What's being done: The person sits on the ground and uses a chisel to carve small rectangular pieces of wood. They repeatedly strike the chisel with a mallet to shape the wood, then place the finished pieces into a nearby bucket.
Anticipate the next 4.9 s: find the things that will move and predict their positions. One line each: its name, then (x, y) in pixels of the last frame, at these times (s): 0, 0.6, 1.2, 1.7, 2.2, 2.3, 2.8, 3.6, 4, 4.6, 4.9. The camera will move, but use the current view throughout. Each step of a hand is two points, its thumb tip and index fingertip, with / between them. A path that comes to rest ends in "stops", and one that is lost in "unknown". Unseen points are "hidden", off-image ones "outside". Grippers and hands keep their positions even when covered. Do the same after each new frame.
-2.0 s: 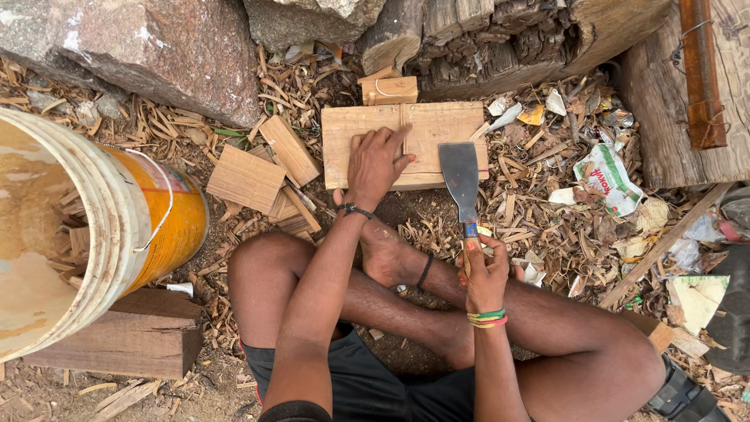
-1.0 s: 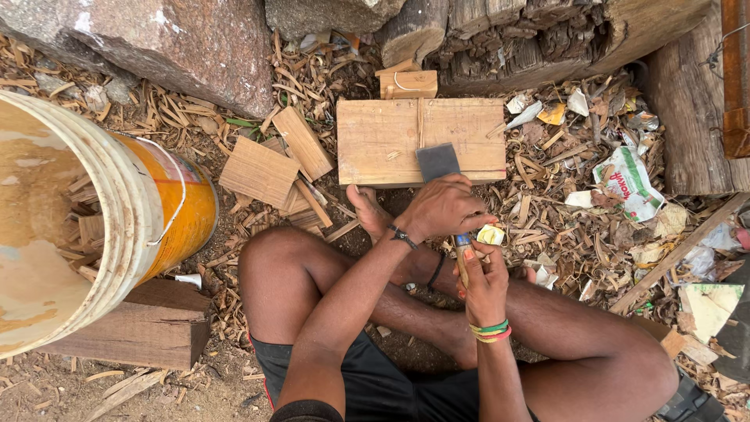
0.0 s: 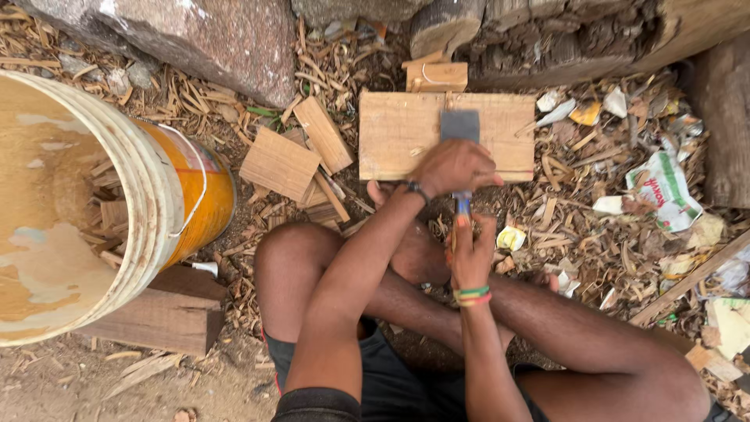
wide-blade chisel with wooden handle: (462, 182) (471, 169) (495, 217) (495, 219) (482, 214) (480, 214) (472, 211) (461, 191) (459, 186) (457, 158) (510, 168)
thin wooden stick: (446, 104) (446, 104) (454, 126) (450, 127) (461, 124) stops
left hand: (501, 181)/(472, 177) (470, 177)/(467, 149) (454, 158)/(454, 134) (449, 155)/(449, 117) (513, 218)/(525, 169) (523, 232)/(528, 197) (513, 216)/(496, 207) (499, 190)/(485, 183) (495, 185)/(482, 180) (500, 154)/(487, 148) (490, 187)/(488, 163)
right hand: (463, 218)/(466, 216) (479, 203)/(475, 203) (497, 256)/(503, 251) (502, 260)/(504, 253) (491, 260)/(491, 253) (490, 260)/(491, 252) (481, 255)/(483, 249) (462, 229)/(467, 229) (456, 225)/(463, 224) (457, 199)/(462, 199) (511, 205)/(506, 205)

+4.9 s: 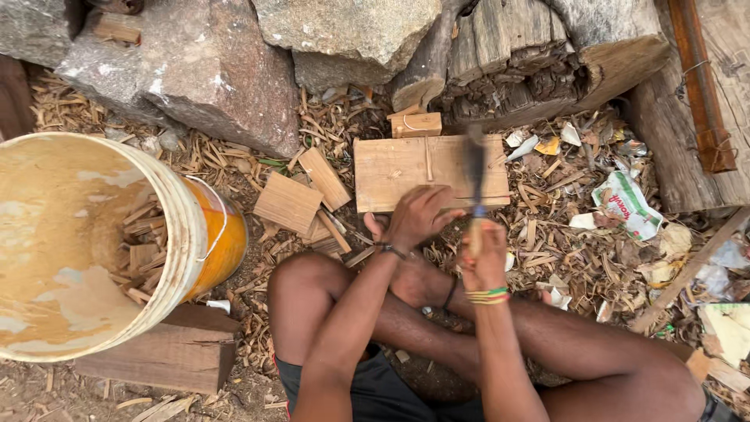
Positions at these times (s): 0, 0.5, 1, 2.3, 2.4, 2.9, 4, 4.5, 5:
wide-blade chisel with wooden handle: (477, 191) (499, 238) (480, 232) (441, 196) (438, 191) (477, 193) (471, 173) (458, 165) (479, 181)
thin wooden stick: (428, 159) (418, 155) (421, 152) (415, 143) (415, 143) (415, 143) outside hidden hidden
left hand: (462, 208)/(458, 189) (432, 187)/(423, 167) (442, 185)/(419, 144) (467, 184)/(466, 180) (465, 179)/(465, 172) (422, 183)/(394, 157) outside (508, 153)/(506, 137) (209, 237)/(194, 239)
right hand: (483, 222)/(479, 224) (508, 269)/(507, 270) (490, 268)/(491, 265) (445, 230)/(450, 229) (442, 227)/(446, 227) (474, 229)/(479, 228) (468, 201)/(469, 207) (449, 199)/(456, 202) (465, 212)/(473, 217)

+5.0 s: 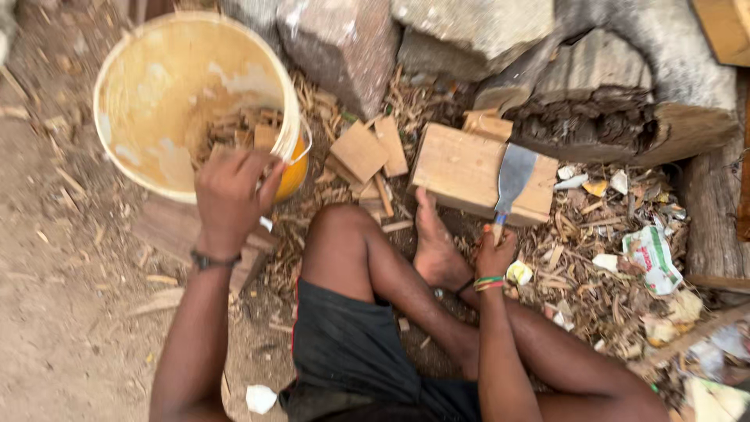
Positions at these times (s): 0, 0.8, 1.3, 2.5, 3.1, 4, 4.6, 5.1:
wide-blade chisel with wooden handle: (505, 202) (489, 191) (481, 181) (479, 193) (495, 206) (492, 206) (483, 213) (478, 211)
short thin wooden stick: hidden hidden hidden hidden (420, 145) (453, 142) stops
left hand: (280, 163)/(271, 161) (195, 151)/(188, 153) (205, 183)/(202, 184) (217, 171)/(211, 176) (421, 157)/(410, 150) (452, 157)/(441, 146) (452, 162)/(444, 141) (501, 213)/(509, 186)
right hand: (486, 227)/(494, 234) (476, 217)/(479, 221) (467, 209)/(474, 215) (466, 220)/(471, 224) (483, 233)/(487, 243) (482, 237)/(486, 241) (479, 242)/(491, 229) (484, 243)/(489, 231)

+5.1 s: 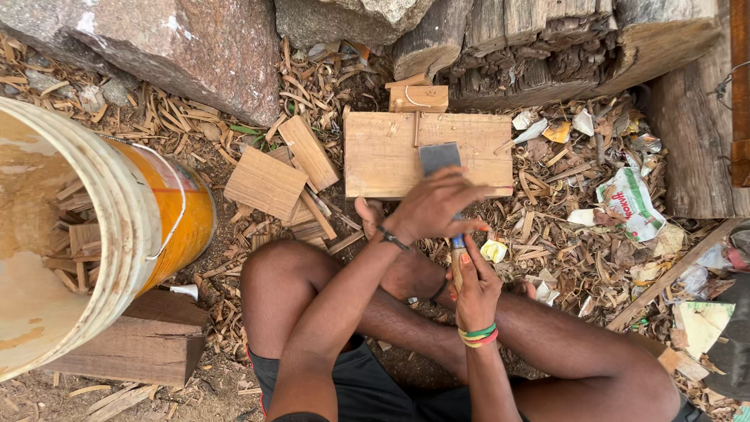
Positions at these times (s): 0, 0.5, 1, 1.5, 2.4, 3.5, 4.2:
wide-blade chisel with wooden handle: (452, 213) (446, 208) (440, 209) (436, 203) (428, 173) (448, 216) (448, 210)
left hand: (485, 229)/(490, 189) (486, 216)/(466, 211) (477, 207)/(462, 202) (469, 196)/(463, 197) (466, 164)/(464, 151) (506, 237)/(501, 216) (496, 215)/(475, 212)
right hand: (464, 256)/(466, 235) (459, 252)/(459, 232) (450, 252)/(453, 231) (438, 248)/(446, 226) (429, 210)/(438, 189) (461, 256)/(463, 238) (463, 250)/(462, 232)

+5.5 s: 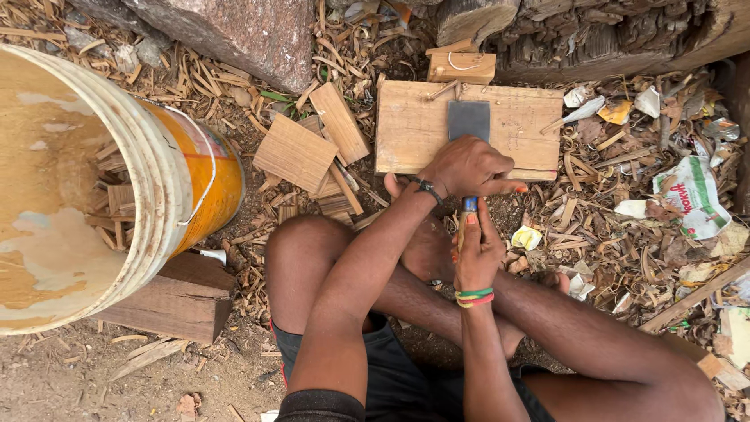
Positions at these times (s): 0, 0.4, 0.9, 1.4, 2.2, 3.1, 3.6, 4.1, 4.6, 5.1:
wide-blade chisel with wooden handle: (469, 176) (473, 163) (527, 195) (497, 213) (476, 211) (468, 200) (467, 191) (469, 170) (489, 172) (501, 213)
short thin wooden stick: (457, 93) (457, 93) (457, 93) (453, 107) (457, 109) stops
left hand: (521, 192)/(487, 178) (525, 166)/(494, 155) (471, 165)/(462, 136) (463, 148)/(459, 122) (527, 218)/(538, 175) (521, 198)/(493, 193) (517, 190)/(492, 183) (523, 169)/(494, 164) (508, 174)/(505, 154) (459, 150)/(458, 121)
right hand: (471, 221)/(480, 199) (474, 198)/(482, 180) (522, 235)/(529, 213) (497, 255)/(506, 233) (482, 254)/(486, 233) (472, 246)/(478, 224) (461, 235)/(472, 217) (465, 218)/(473, 203) (496, 210)/(495, 193) (503, 255)/(510, 237)

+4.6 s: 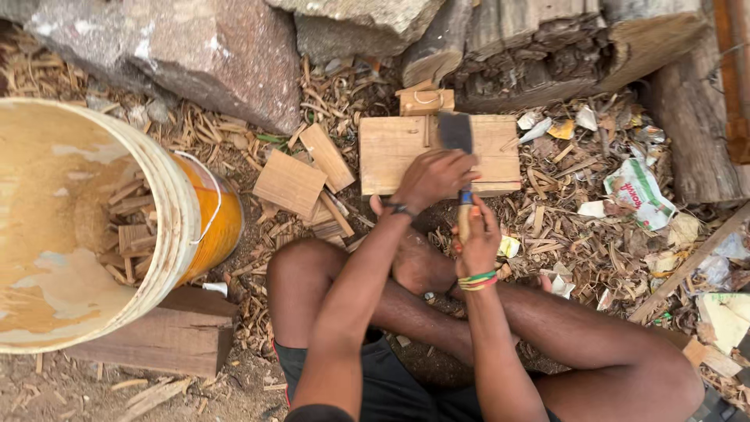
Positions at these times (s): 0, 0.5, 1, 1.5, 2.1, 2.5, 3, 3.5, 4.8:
wide-blade chisel with wooden handle: (463, 177) (480, 214) (479, 211) (476, 211) (467, 203) (466, 202) (466, 204) (466, 203) (454, 173)
left hand: (478, 175)/(474, 160) (435, 161)/(431, 136) (436, 157)/(435, 132) (495, 199)/(496, 154) (502, 203)/(488, 197) (500, 199)/(488, 194) (499, 202)/(486, 200) (499, 201)/(484, 199) (490, 167)/(483, 159)
right hand: (473, 209)/(471, 195) (486, 250)/(491, 234) (485, 250)/(490, 234) (482, 249)/(485, 234) (481, 243)/(480, 230) (480, 244)/(481, 228) (479, 246)/(481, 230) (478, 245)/(481, 229) (460, 210)/(461, 200)

